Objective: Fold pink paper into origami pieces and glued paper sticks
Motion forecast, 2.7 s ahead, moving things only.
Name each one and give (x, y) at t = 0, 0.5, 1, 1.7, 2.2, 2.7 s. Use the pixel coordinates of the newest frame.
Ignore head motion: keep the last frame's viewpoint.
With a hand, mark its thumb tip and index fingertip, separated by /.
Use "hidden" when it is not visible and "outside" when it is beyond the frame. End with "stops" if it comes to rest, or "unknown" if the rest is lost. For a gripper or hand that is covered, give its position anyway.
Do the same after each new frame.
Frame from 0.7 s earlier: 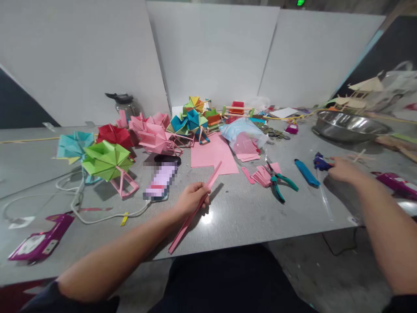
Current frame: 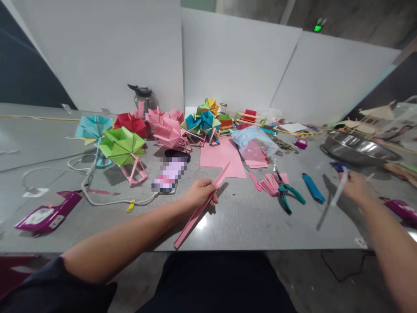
blue hot glue gun: (343, 170) (256, 163) (244, 180) stops
right hand: (333, 161)/(338, 180) (253, 166)/(247, 174) (243, 180)/(239, 194) (242, 181)/(245, 195) (242, 180)/(246, 193) (242, 179)/(235, 186)

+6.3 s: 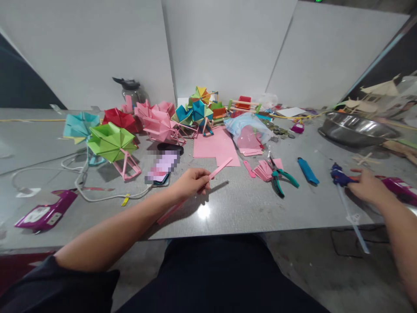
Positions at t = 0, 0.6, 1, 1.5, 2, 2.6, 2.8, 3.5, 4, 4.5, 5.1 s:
long folded pink paper strip: (196, 190) (195, 207) (194, 220) (196, 220) (195, 221) (194, 222) (193, 224) (187, 225) (188, 207) (190, 206) (191, 216)
left hand: (211, 179)/(212, 182) (207, 209)/(212, 210) (211, 221)/(214, 222) (211, 222)/(218, 221) (227, 234)/(225, 219) (225, 231)/(226, 219) (223, 231)/(223, 222) (217, 230)/(217, 226) (200, 199)/(197, 203) (224, 170)/(215, 173) (219, 181)/(211, 185)
right hand: (337, 168)/(343, 170) (275, 205)/(269, 197) (236, 228)/(229, 218) (233, 229)/(229, 218) (239, 227)/(236, 220) (237, 227)/(236, 220) (242, 226)/(240, 223) (242, 230)/(242, 225) (259, 205)/(263, 210) (229, 160)/(238, 181) (212, 165)/(225, 178)

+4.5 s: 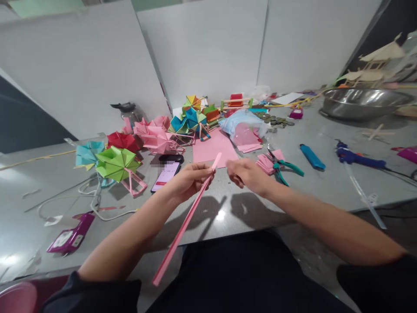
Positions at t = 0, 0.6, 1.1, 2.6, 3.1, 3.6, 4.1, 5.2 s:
long folded pink paper strip: (191, 213) (197, 222) (192, 212) (203, 205) (210, 168) (210, 165) (213, 177) (214, 159)
blue hot glue gun: (355, 158) (355, 158) (355, 158) (355, 158) (356, 158) (354, 144) (255, 143) (236, 163)
left hand: (218, 173)/(212, 177) (218, 183)/(212, 189) (213, 181)/(209, 187) (213, 176)/(211, 176) (201, 172)/(196, 169) (188, 158)/(198, 160) (202, 185)/(201, 183) (207, 175)/(208, 179)
right hand: (221, 163)/(236, 181) (210, 169)/(225, 179) (214, 163)/(226, 175) (272, 123)/(273, 141) (358, 162)/(357, 157) (337, 138)/(347, 150) (245, 152)/(246, 155) (231, 166)/(234, 173)

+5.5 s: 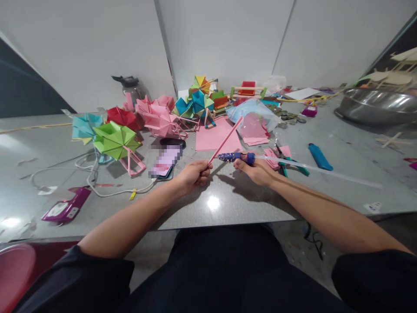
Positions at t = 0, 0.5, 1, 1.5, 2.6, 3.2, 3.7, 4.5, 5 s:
long folded pink paper strip: (220, 148) (221, 152) (221, 153) (222, 153) (220, 151) (221, 151) (221, 151) (224, 149) (229, 190)
blue hot glue gun: (240, 157) (237, 162) (238, 162) (239, 160) (242, 156) (244, 154) (246, 151) (281, 136) (312, 148)
left hand: (208, 164)/(209, 168) (209, 165)/(212, 170) (211, 167)/(207, 169) (211, 167)/(212, 168) (211, 166)/(210, 167) (210, 167)/(211, 166) (210, 166)/(211, 167) (210, 166)/(206, 167) (210, 190)/(208, 193)

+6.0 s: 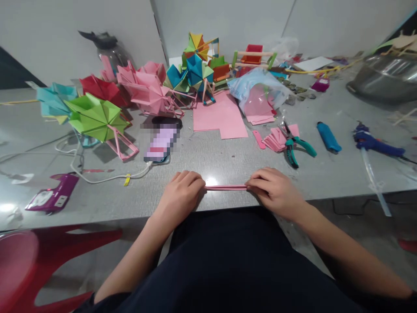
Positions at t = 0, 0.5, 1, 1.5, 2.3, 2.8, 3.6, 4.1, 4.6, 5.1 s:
left hand: (203, 186)/(203, 189) (205, 189)/(213, 189) (224, 199)/(222, 188) (238, 213)/(223, 190) (207, 186)/(205, 190) (215, 189)/(205, 189) (214, 184)/(211, 191) (218, 183)/(217, 187) (225, 189)/(219, 191) (222, 187)/(219, 191)
right hand: (249, 186)/(246, 189) (247, 188)/(236, 189) (238, 193)/(232, 188) (231, 196)/(230, 193) (237, 184)/(237, 186) (229, 184)/(232, 189) (236, 184)/(236, 190) (244, 185)/(242, 183) (245, 187)/(243, 188) (247, 188)/(248, 190)

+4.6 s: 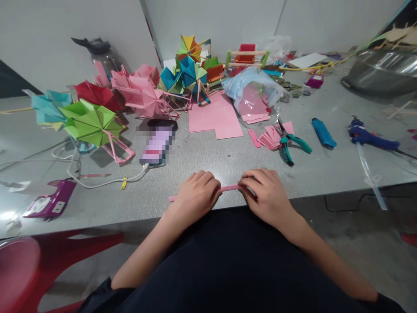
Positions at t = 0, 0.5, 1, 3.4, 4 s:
blue hot glue gun: (369, 138) (369, 138) (369, 138) (378, 127) (273, 193)
right hand: (240, 186)/(239, 188) (243, 187)/(244, 189) (231, 193)/(231, 191) (360, 129)/(353, 145) (264, 197)/(267, 200)

